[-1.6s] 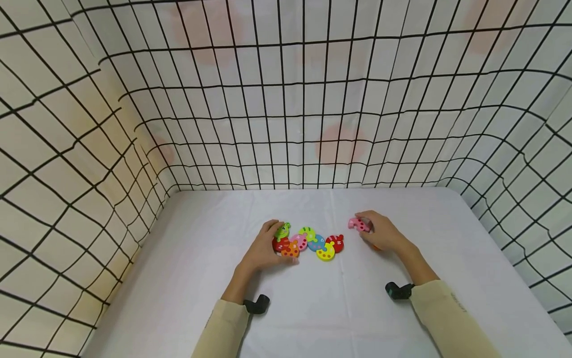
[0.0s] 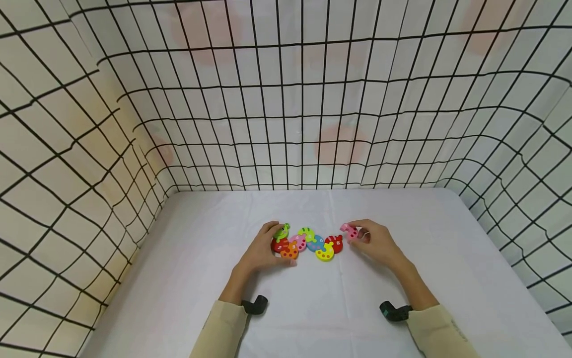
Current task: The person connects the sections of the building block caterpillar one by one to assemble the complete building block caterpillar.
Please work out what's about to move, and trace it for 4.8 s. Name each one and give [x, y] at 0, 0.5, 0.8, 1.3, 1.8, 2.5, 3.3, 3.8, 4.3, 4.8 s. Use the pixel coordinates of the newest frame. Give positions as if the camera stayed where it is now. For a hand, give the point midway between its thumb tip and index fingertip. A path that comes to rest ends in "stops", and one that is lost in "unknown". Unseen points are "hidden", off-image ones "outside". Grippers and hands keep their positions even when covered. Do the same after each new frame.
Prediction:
right hand: [353, 233] [347, 234] [347, 236] [346, 237] [346, 238] [354, 236] [377, 240] [381, 242] [377, 246] [378, 246]

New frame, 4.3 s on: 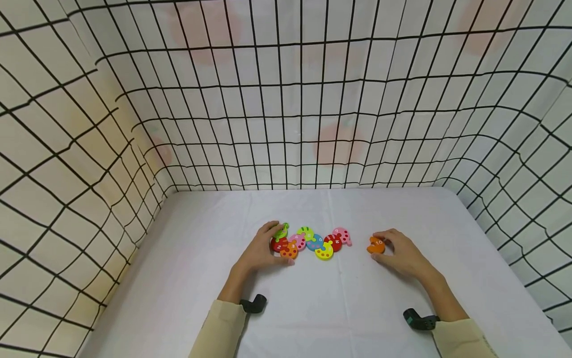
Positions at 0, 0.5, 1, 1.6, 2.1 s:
orange caterpillar block segment: [376, 245] [376, 246] [373, 244] [362, 241] [354, 241]
right hand: [376, 245] [377, 245] [375, 244] [365, 242] [357, 242]

